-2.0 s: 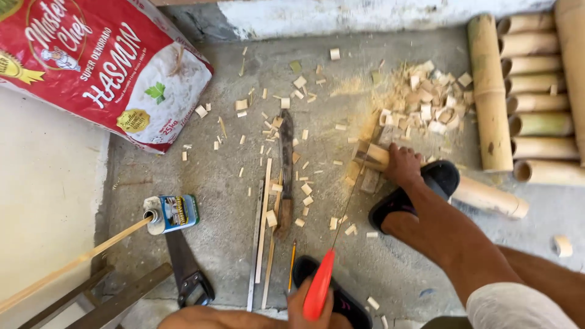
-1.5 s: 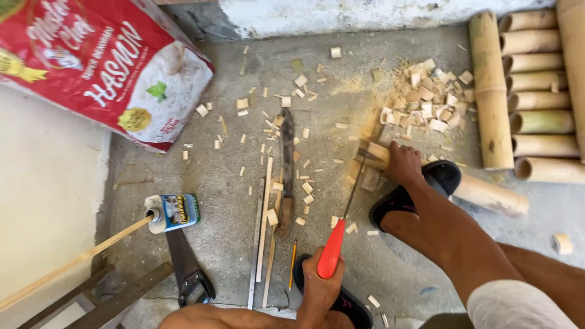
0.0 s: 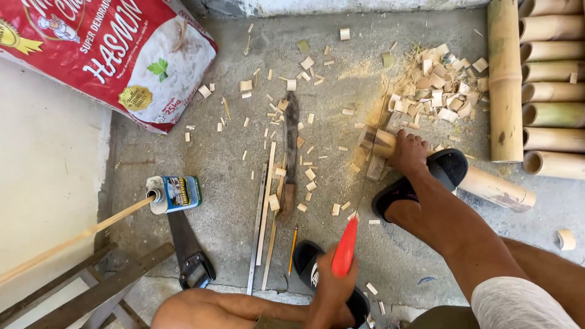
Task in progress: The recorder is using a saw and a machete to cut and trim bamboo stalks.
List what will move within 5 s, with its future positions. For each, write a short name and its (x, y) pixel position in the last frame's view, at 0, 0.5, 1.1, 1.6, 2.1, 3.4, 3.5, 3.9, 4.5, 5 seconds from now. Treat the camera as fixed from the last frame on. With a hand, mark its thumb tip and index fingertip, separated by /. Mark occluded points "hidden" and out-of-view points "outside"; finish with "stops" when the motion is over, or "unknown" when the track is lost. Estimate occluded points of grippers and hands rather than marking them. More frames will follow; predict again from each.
red-handled hand saw: (362, 187) (364, 170) (360, 168) (293, 183) (328, 192) (363, 181) (362, 186) (365, 173) (330, 185) (350, 192)
left hand: (355, 253)/(347, 249) (358, 235)/(351, 241) (349, 239)/(342, 239) (293, 262)/(286, 251) (314, 266)/(306, 248) (350, 254)/(344, 257) (351, 253)/(344, 254) (357, 244)/(347, 247) (319, 268)/(309, 269) (338, 264)/(327, 266)

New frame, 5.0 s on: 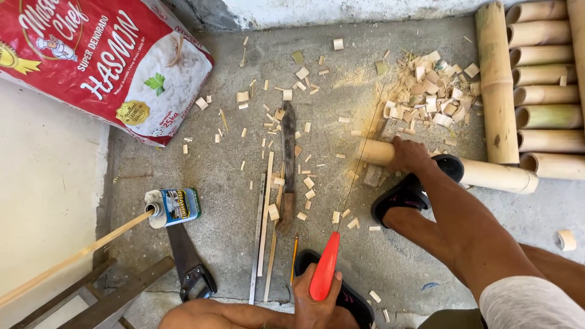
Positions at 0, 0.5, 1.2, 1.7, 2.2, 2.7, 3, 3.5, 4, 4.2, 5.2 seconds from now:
red-handled hand saw: (348, 198) (350, 198) (352, 200) (352, 200) (345, 220) (347, 216) (364, 157) (365, 152) (357, 186) (362, 176) (353, 197)
left hand: (339, 272)/(328, 275) (339, 274)/(329, 275) (340, 274)/(331, 274) (339, 273)/(329, 276) (335, 276)/(328, 270) (325, 298)/(319, 292) (348, 232)/(339, 238) (356, 223)/(350, 226) (343, 256)/(338, 252) (351, 243)/(344, 242) (339, 276)/(332, 266)
right hand: (388, 170)/(394, 145) (386, 171)/(393, 145) (375, 149)/(392, 144) (374, 149)/(392, 144) (374, 148)/(394, 144) (373, 147)/(394, 142) (371, 147)/(394, 144) (388, 167)/(397, 146) (388, 170)/(397, 146) stops

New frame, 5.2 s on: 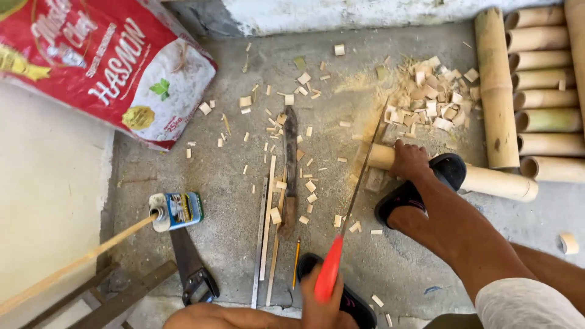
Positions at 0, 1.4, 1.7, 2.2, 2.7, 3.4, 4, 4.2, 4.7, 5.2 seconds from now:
red-handled hand saw: (353, 201) (352, 203) (360, 170) (363, 167) (353, 190) (341, 232) (344, 225) (354, 190) (359, 178) (357, 180)
left hand: (338, 279)/(331, 269) (336, 277)/(330, 268) (346, 239)/(341, 243) (352, 234)/(347, 236) (338, 258)/(334, 257) (334, 275)/(330, 272) (333, 277)/(328, 265) (339, 265)/(336, 256) (347, 252)/(344, 250) (344, 250)/(340, 246)

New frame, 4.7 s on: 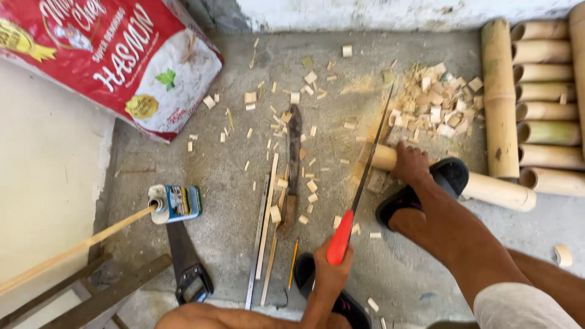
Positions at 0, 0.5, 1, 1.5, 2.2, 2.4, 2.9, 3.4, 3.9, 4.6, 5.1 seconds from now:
red-handled hand saw: (364, 179) (362, 181) (356, 197) (365, 173) (363, 179) (346, 229) (348, 224) (348, 221) (352, 200) (352, 178) (326, 188)
left hand: (349, 252)/(345, 249) (346, 250)/(342, 246) (340, 272)/(335, 262) (351, 238)/(347, 239) (349, 243)/(345, 245) (344, 258)/(340, 255) (338, 269)/(335, 257) (347, 252)/(342, 246) (335, 272)/(332, 256) (336, 253)/(329, 251) (312, 269)/(303, 251)

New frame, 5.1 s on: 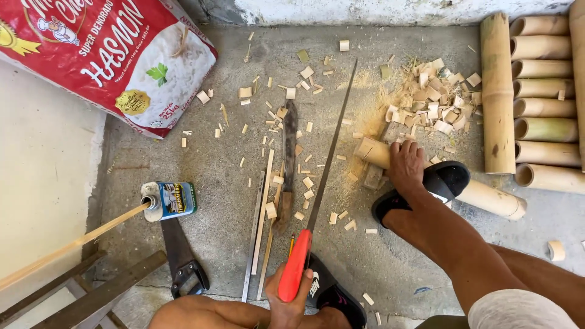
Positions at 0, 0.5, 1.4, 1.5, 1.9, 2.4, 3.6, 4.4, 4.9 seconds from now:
red-handled hand saw: (323, 187) (355, 192) (344, 223) (344, 220) (334, 227) (336, 215) (338, 225) (348, 194) (333, 164)
left hand: (309, 269)/(300, 251) (331, 265)/(324, 264) (333, 271)/(326, 269) (332, 268)/(325, 266) (331, 263)/(326, 260) (322, 278)/(319, 270) (336, 281)/(329, 278) (339, 264)/(330, 265) (325, 248)/(319, 248)
right hand: (392, 165)/(398, 151) (395, 166)/(397, 149) (391, 170)/(397, 151) (392, 169)/(397, 149) (388, 173)/(395, 149) stops

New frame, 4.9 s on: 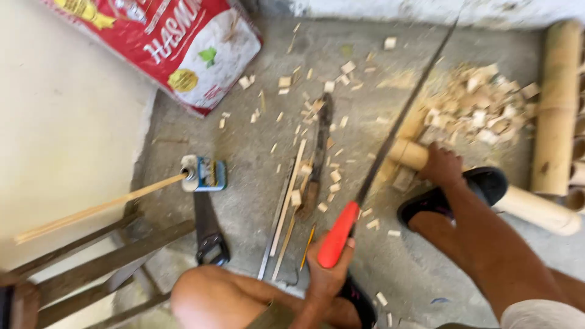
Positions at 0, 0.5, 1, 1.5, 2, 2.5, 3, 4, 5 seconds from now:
red-handled hand saw: (381, 157) (254, 166) (254, 173) (249, 192) stops
long bamboo stalk: (512, 200) (514, 198) (508, 198) (509, 133) outside (580, 164) outside outside outside
wooden-handled machete: (319, 157) (319, 157) (319, 157) (313, 154) (315, 160) (366, 172) outside outside outside
left hand: (352, 241)/(346, 240) (276, 209)/(263, 211) (264, 236)/(254, 228) (312, 217)/(301, 204) (315, 211)/(302, 205) (374, 278)/(365, 276) outside outside outside
right hand: (419, 178)/(432, 150) (422, 169)/(439, 146) (420, 173)/(432, 149) (481, 139)/(517, 104) (566, 114)/outside outside outside (574, 259)/outside (578, 264)/outside

